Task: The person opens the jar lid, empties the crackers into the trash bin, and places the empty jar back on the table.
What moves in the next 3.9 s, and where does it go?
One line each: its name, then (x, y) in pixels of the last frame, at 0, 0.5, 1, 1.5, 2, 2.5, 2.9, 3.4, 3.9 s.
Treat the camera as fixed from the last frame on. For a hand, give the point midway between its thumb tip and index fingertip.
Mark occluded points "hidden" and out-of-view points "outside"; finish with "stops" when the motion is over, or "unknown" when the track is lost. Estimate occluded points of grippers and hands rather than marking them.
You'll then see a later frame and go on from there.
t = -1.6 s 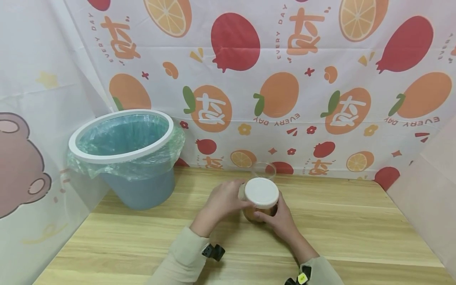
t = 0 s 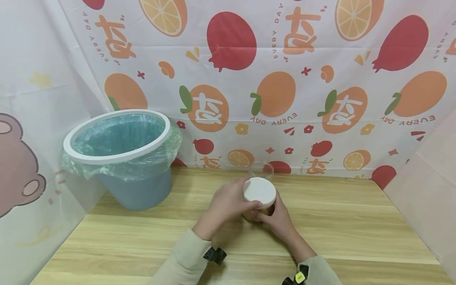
white round jar lid: (259, 192) (259, 192) (260, 192) (262, 191) (261, 189) (255, 183) (242, 176) (240, 178) (239, 178)
clear plastic cracker jar: (258, 211) (256, 210) (259, 212) (261, 212) (260, 211) (260, 206) (258, 202) stops
pile of orange crackers: (255, 214) (254, 212) hidden hidden hidden (260, 209) (258, 204) stops
left hand: (245, 192) (239, 191) (247, 188) (251, 190) (251, 188) (250, 187) (238, 179) (235, 181) (233, 180)

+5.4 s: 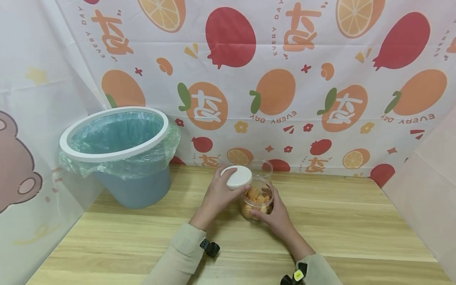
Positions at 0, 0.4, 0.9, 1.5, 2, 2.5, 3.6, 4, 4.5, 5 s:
white round jar lid: (237, 177) (237, 177) (234, 176) (228, 175) (227, 180) (228, 185) (229, 191) stops
left hand: (231, 178) (231, 178) (229, 177) (222, 176) (221, 182) (221, 186) (219, 193) (219, 193) (218, 192) (221, 188)

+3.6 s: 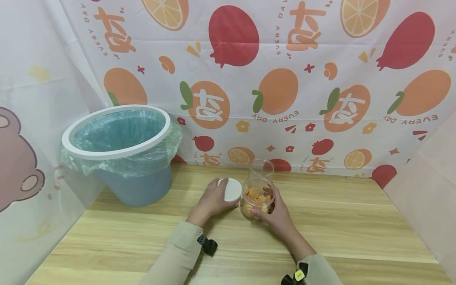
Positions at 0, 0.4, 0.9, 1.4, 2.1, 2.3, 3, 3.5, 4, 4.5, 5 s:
left hand: (220, 192) (220, 192) (219, 192) (222, 187) (225, 186) (225, 186) (226, 184) (227, 179) (228, 180) (227, 180) (221, 175)

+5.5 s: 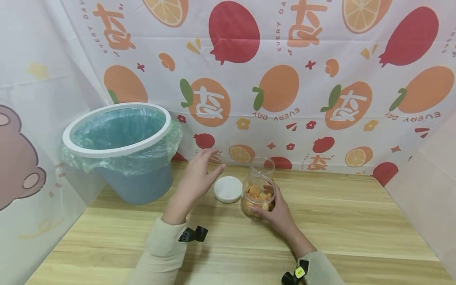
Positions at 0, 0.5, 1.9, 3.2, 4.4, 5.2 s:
clear plastic cracker jar: (258, 197) (258, 197) (258, 198) (258, 198) (262, 201) (245, 175)
pile of orange crackers: (257, 199) (258, 199) (258, 199) (258, 199) (262, 202) (245, 176)
left hand: (210, 159) (178, 142) (62, 141) unknown
right hand: (248, 194) (248, 194) (248, 195) (248, 195) (251, 197) (231, 171)

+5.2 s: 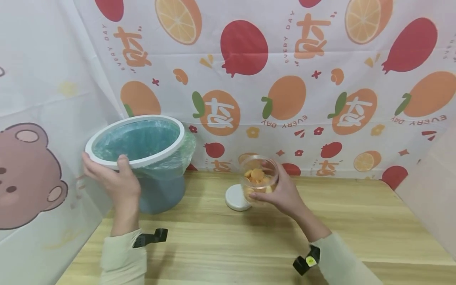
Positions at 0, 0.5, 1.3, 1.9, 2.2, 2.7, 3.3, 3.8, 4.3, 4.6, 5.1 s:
clear plastic cracker jar: (258, 180) (220, 135) (176, 118) (177, 122) (170, 124) (167, 127) (171, 116) (166, 116) (172, 116) (193, 129) (242, 157)
pile of orange crackers: (257, 181) (220, 142) (185, 124) (177, 130) (173, 133) (166, 138) hidden hidden hidden hidden hidden
single orange cracker: hidden hidden hidden hidden hidden hidden hidden (162, 146) (207, 257) stops
right hand: (244, 177) (204, 126) (165, 116) (166, 120) (159, 120) (153, 113) (139, 117) (140, 126) (150, 107) (180, 127) (228, 155)

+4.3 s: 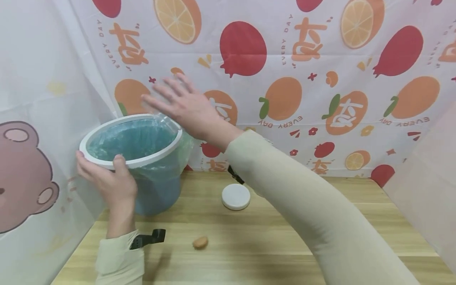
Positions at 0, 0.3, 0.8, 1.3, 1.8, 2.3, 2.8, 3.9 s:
clear plastic cracker jar: (172, 116) (193, 128) (241, 156) (268, 186) (274, 202) stops
single orange cracker: (200, 242) (200, 242) (200, 242) (200, 242) (200, 242) (200, 242) (200, 242) (218, 256)
left hand: (82, 154) (81, 154) (81, 154) (81, 154) (81, 155) (81, 155) (117, 153) (203, 261)
right hand: (149, 106) (179, 126) (227, 155) (254, 185) (262, 198) stops

